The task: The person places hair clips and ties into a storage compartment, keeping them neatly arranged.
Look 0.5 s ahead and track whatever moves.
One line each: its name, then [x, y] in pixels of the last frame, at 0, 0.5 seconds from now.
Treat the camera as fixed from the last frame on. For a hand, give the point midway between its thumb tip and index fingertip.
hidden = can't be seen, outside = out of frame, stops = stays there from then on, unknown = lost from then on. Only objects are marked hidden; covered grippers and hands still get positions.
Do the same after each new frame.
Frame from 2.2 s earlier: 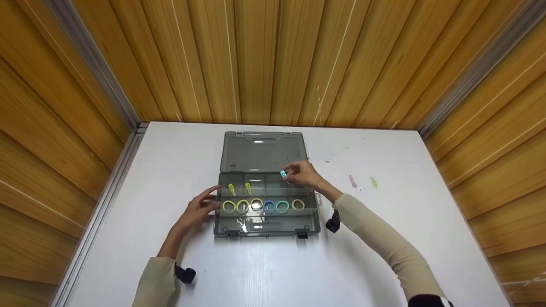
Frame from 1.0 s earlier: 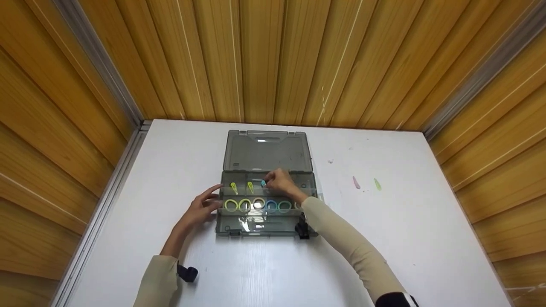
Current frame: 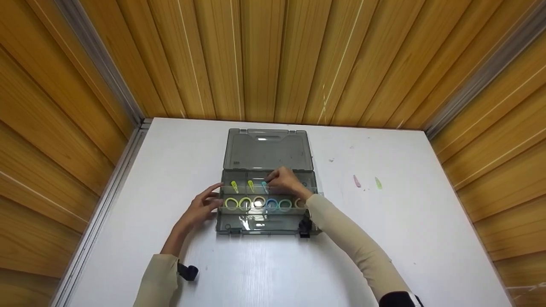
right hand: [272, 186] [293, 170]

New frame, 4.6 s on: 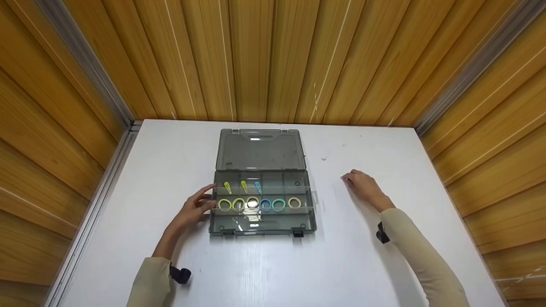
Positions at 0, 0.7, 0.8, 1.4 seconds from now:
pink hair clip: [343, 178] [332, 170] [327, 169] [293, 168]
right hand: [349, 183] [336, 172] [331, 171] [298, 170]

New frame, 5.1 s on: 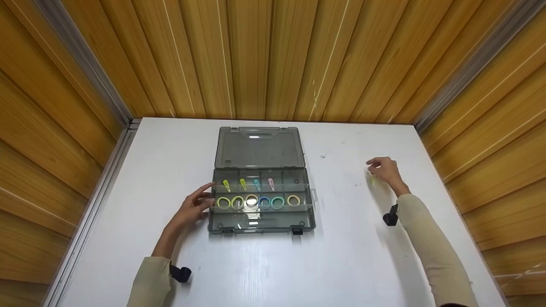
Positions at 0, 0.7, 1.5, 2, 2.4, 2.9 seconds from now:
light green hair clip: [373, 180] [371, 180] [364, 179] [356, 177] [346, 171] [326, 168]
right hand: [373, 169] [376, 179] [373, 183] [362, 180] [352, 173] [331, 171]

